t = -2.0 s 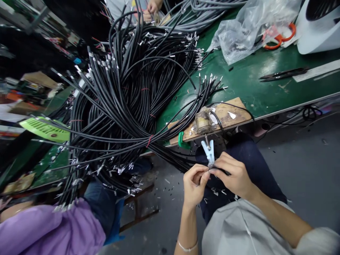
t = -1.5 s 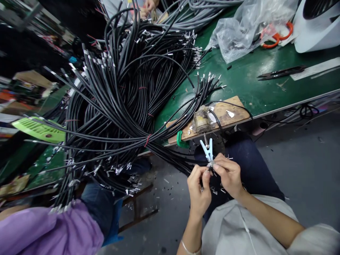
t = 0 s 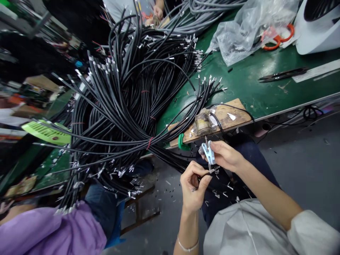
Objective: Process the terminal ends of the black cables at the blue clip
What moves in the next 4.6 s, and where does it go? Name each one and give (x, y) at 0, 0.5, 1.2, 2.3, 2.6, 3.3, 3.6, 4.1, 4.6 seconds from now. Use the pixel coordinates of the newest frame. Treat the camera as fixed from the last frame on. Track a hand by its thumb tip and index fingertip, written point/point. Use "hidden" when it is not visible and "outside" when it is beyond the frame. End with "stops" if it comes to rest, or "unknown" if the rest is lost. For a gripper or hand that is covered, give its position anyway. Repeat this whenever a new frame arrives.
left hand: (211, 175)/(208, 177) (211, 172)/(210, 176) (217, 173)/(217, 173) (218, 177)/(214, 185) (216, 178)/(215, 182) (210, 173)/(209, 176) (202, 178)/(206, 187) (201, 182)/(206, 193) (206, 189)/(210, 190)
right hand: (209, 144)/(204, 154) (219, 140)/(210, 151) (219, 165)/(221, 175) (215, 168)/(217, 172) (217, 175)/(217, 176) (211, 143)/(203, 156) (226, 168)/(225, 167) (216, 186)/(214, 179) (218, 195)/(215, 194)

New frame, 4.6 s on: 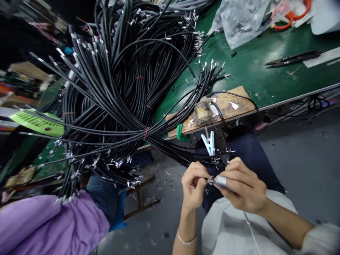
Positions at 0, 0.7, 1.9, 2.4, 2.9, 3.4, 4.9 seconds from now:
bundle of black cables with red tie: (147, 133) (147, 133) (147, 131) (147, 131) (146, 133) (147, 133) (138, 135)
left hand: (206, 180)/(210, 180) (205, 181)/(208, 183) (211, 161)/(209, 163) (212, 169)/(212, 171) (211, 174)/(212, 175) (219, 174)/(219, 175) (137, 124)/(142, 124)
right hand: (218, 185)/(215, 184) (214, 188)/(212, 177) (210, 132)/(200, 143) (225, 146)/(220, 157) (219, 182)/(228, 192) (224, 174)/(230, 185) unknown

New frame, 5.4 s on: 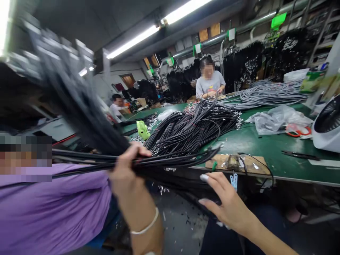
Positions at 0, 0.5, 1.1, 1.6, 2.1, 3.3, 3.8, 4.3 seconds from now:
bundle of black cables with red tie: (190, 166) (188, 184) (254, 202) (258, 206) (254, 205) hidden (253, 211) (265, 214)
right hand: (203, 199)/(201, 178) (189, 195)/(190, 169) (255, 169)/(256, 164) (271, 156)/(282, 166) (321, 139)/(310, 155) (314, 159)/(302, 168) (306, 161)/(302, 171) (290, 186)/(290, 188)

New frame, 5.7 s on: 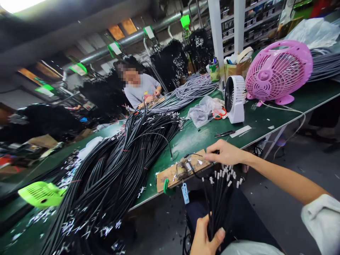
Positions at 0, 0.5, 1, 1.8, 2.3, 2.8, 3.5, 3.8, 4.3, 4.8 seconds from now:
bundle of black cables with red tie: (218, 209) hidden hidden (181, 238) (142, 167) (148, 160) (140, 166) (139, 170) (139, 173) (142, 174)
right hand: (204, 156)/(211, 162) (206, 120)/(209, 123) (187, 127)/(189, 123) unknown

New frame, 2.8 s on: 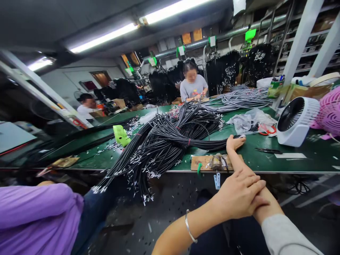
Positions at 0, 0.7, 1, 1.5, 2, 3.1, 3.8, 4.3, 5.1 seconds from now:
bundle of black cables with red tie: (190, 142) (187, 143) (186, 146) (185, 148) (191, 149) (182, 150) (182, 155) (183, 157) (182, 158)
left hand: (271, 203)/(267, 185) (249, 213)/(254, 205) unknown
right hand: (235, 135)/(241, 135) (185, 146)/(187, 135) (187, 149)/(185, 142) (184, 156)/(184, 144) (237, 173)/(235, 170) unknown

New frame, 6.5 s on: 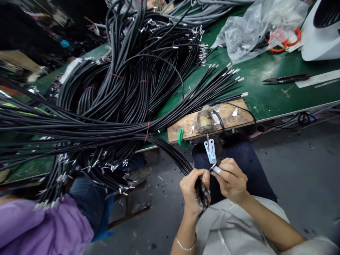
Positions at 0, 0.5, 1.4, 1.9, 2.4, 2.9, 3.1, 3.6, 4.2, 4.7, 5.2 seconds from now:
left hand: (206, 174)/(209, 178) (209, 173)/(212, 177) (214, 178)/(212, 179) (206, 179)/(208, 185) (203, 175)/(206, 185) (214, 182)/(213, 184) (215, 178)/(213, 181) (213, 167)/(213, 172) (214, 176)/(216, 176) (211, 175)/(211, 174) (215, 176)/(216, 178)
right hand: (215, 176)/(213, 179) (218, 167)/(215, 172) (212, 139)/(208, 153) (217, 171)/(217, 164) (215, 174)/(217, 171) (214, 174)/(216, 179) (214, 152)/(218, 159) (212, 142)/(208, 153) (223, 177)/(224, 174) (215, 164)/(214, 169) (215, 166)/(217, 162)

